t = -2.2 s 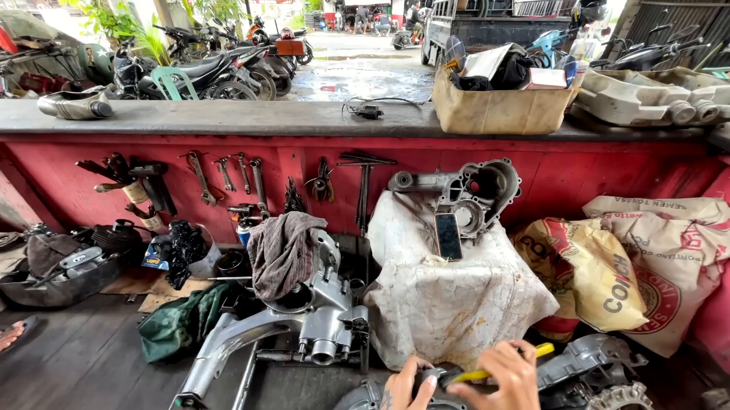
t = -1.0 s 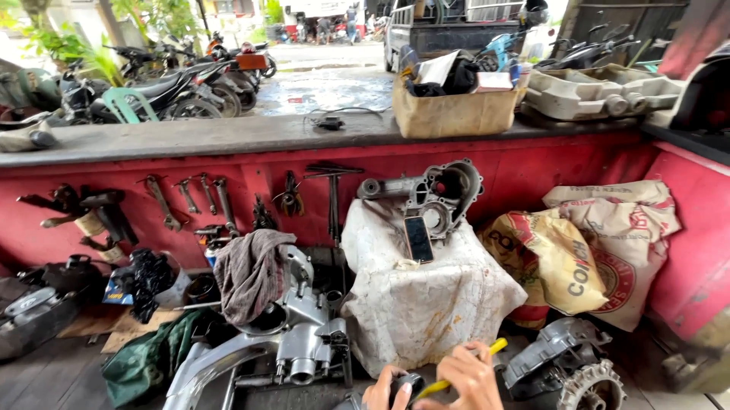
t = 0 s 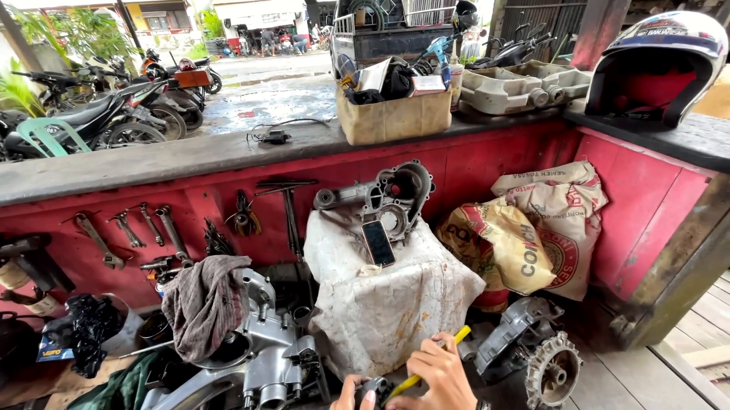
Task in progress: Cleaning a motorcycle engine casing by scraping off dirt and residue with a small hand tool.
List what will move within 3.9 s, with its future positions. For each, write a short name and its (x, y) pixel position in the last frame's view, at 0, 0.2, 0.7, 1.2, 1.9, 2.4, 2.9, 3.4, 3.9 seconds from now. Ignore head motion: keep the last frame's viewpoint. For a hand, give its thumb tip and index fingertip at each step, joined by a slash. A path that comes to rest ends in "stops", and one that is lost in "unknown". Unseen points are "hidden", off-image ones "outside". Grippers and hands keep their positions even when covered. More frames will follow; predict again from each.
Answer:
curved silver metal casing piece: (368, 396) (369, 398) (374, 405) stops
right hand: (386, 402)/(420, 382) (387, 398)/(422, 383) outside/(419, 390) outside/(419, 397) outside/(417, 394) (389, 405)/(423, 382) outside/(419, 397) outside/(417, 387) (387, 407)/(423, 384)

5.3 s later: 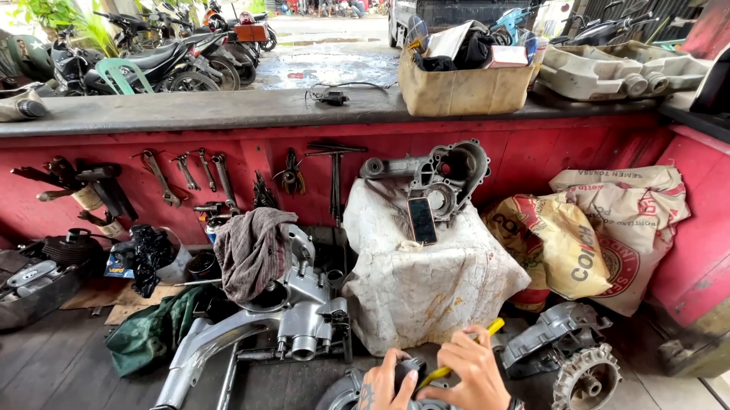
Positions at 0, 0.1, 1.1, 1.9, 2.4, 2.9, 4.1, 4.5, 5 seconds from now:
yellow-handled wire brush: (459, 356) (466, 347) (471, 348) (463, 356) (460, 357) (468, 351) (468, 350) (461, 350) (461, 348)
left hand: (418, 367)/(411, 364) (418, 367)/(412, 362) (418, 366)/(414, 363) (417, 369)/(410, 362) (418, 367)/(411, 363) (418, 364)/(412, 362) (406, 356)/(427, 391) (399, 354)/(411, 372) (403, 351)/(421, 378)
right hand: (416, 393)/(450, 377) (423, 384)/(455, 367) (425, 375)/(461, 363) (418, 395)/(449, 374) (415, 391)/(452, 374) (422, 383)/(458, 366) (423, 387)/(451, 368) (416, 389)/(445, 367) (415, 376)/(453, 364)

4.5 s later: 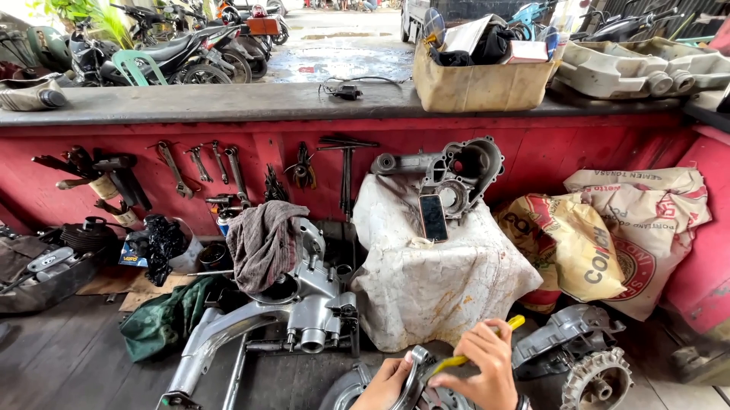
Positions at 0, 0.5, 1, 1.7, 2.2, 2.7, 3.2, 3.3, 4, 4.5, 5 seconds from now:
left hand: (410, 350)/(421, 368) (414, 347)/(431, 374) (417, 350)/(440, 387) (410, 355)/(413, 368) (414, 350)/(433, 386) (411, 353)/(422, 376) (416, 350)/(437, 387) (409, 353)/(412, 368) (413, 348)/(436, 386) (413, 348)/(426, 386) (415, 349)/(436, 386)
right hand: (428, 386)/(457, 365) (427, 373)/(466, 362) (438, 371)/(469, 357) (426, 382)/(459, 368) (429, 382)/(461, 362) (428, 384)/(461, 366) (435, 372)/(471, 361) (427, 381)/(460, 366) (434, 369)/(470, 360) (430, 376)/(463, 364) (437, 371)/(471, 360)

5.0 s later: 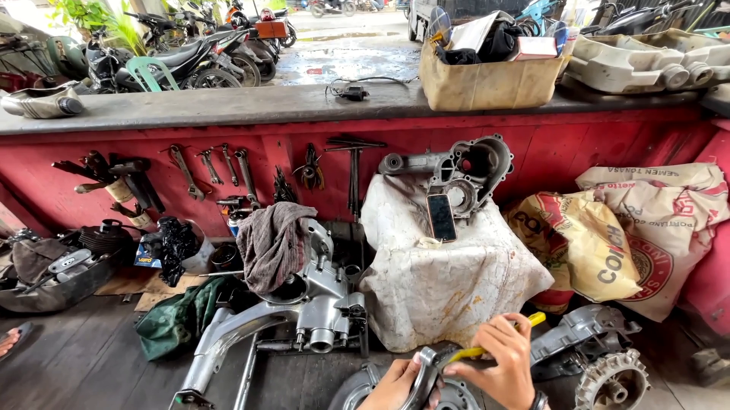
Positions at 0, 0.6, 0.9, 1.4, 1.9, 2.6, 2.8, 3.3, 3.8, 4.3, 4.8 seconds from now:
yellow-handled wire brush: (493, 343) (492, 346) (495, 340) (495, 349) (508, 348) (498, 355) (500, 353) (505, 343) (504, 337) (504, 334) (500, 340)
curved silver metal casing piece: (422, 383) (422, 382) (423, 388) (425, 384) outside outside outside outside (422, 408) stops
left hand: (423, 348)/(444, 386) (418, 347)/(444, 383) (426, 353)/(443, 393) (427, 356)/(441, 392) (415, 356)/(439, 375) (435, 361)/(428, 392) (435, 363)/(432, 393) (435, 363)/(431, 395) (428, 359)/(431, 389) (426, 366)/(430, 385) (434, 369)/(444, 392)
right hand: (444, 370)/(479, 359) (443, 364)/(478, 361) (446, 368)/(480, 357) (449, 375)/(482, 364) (483, 346)/(496, 364) (467, 356)/(481, 373) (472, 353)/(480, 369) (476, 340)/(488, 361) (465, 331)/(487, 351) (463, 328)/(477, 344) (463, 337)/(476, 353)

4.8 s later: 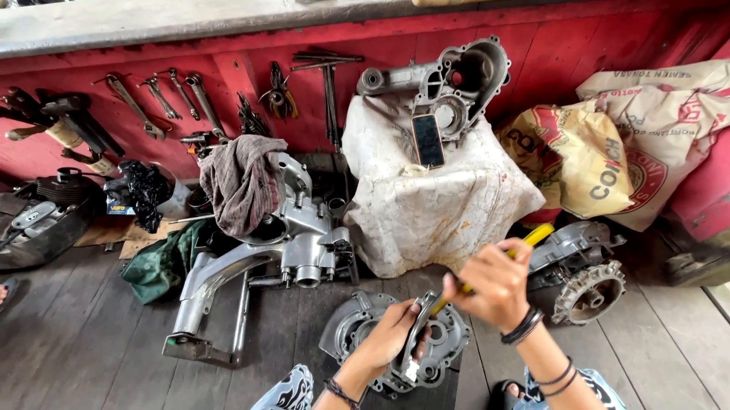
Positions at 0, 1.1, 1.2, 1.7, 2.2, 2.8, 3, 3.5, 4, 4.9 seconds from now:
yellow-handled wire brush: (488, 272) (481, 283) (488, 278) (501, 275) (493, 281) (491, 285) (501, 264) (495, 280) (506, 272) (490, 281)
curved silver metal casing piece: (412, 338) (410, 330) (415, 332) (417, 333) (415, 333) (422, 346) (414, 324) (419, 317) stops
left hand: (419, 301)/(429, 321) (416, 298)/(434, 322) (419, 299)/(438, 331) (425, 301)/(443, 331) (420, 298)/(436, 340) (424, 301)/(431, 321) (426, 308)/(419, 302) (442, 322)/(414, 306) (438, 323)/(413, 305) (440, 324)/(418, 302)
right hand: (449, 272)/(462, 286) (443, 276)/(460, 296) (447, 274)/(469, 296) (466, 265)/(480, 285) (451, 274)/(472, 297) (462, 277)/(481, 300) (480, 251)/(493, 278) (469, 264)/(488, 294) (472, 259)/(485, 283) (466, 266)/(485, 294)

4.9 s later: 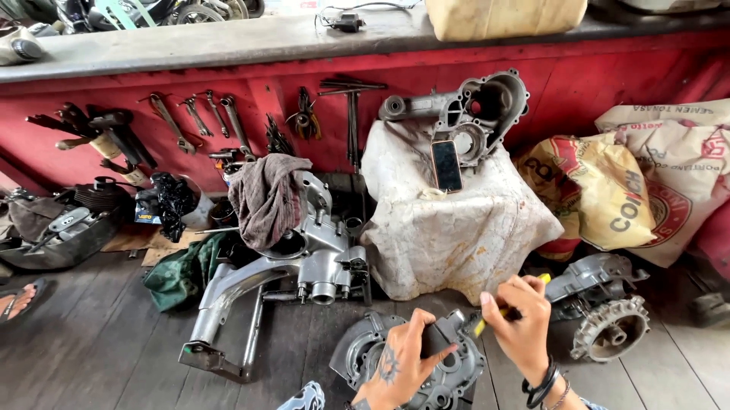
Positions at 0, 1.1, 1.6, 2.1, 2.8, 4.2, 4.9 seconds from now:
curved silver metal casing piece: (437, 339) (438, 344) (434, 340) (438, 342) (424, 350) (422, 377) (427, 378)
left hand: (456, 349)/(435, 325) (458, 352)/(438, 327) (441, 352)/(431, 326) (438, 356)/(435, 330) (431, 319)/(432, 323) (444, 329)/(451, 366) (444, 327)/(445, 369)
right hand: (484, 291)/(503, 320) (488, 291)/(499, 316) (476, 294)/(488, 319) (470, 301)/(490, 327) (488, 279)/(503, 308) (466, 314)/(501, 318) (492, 300)/(500, 320)

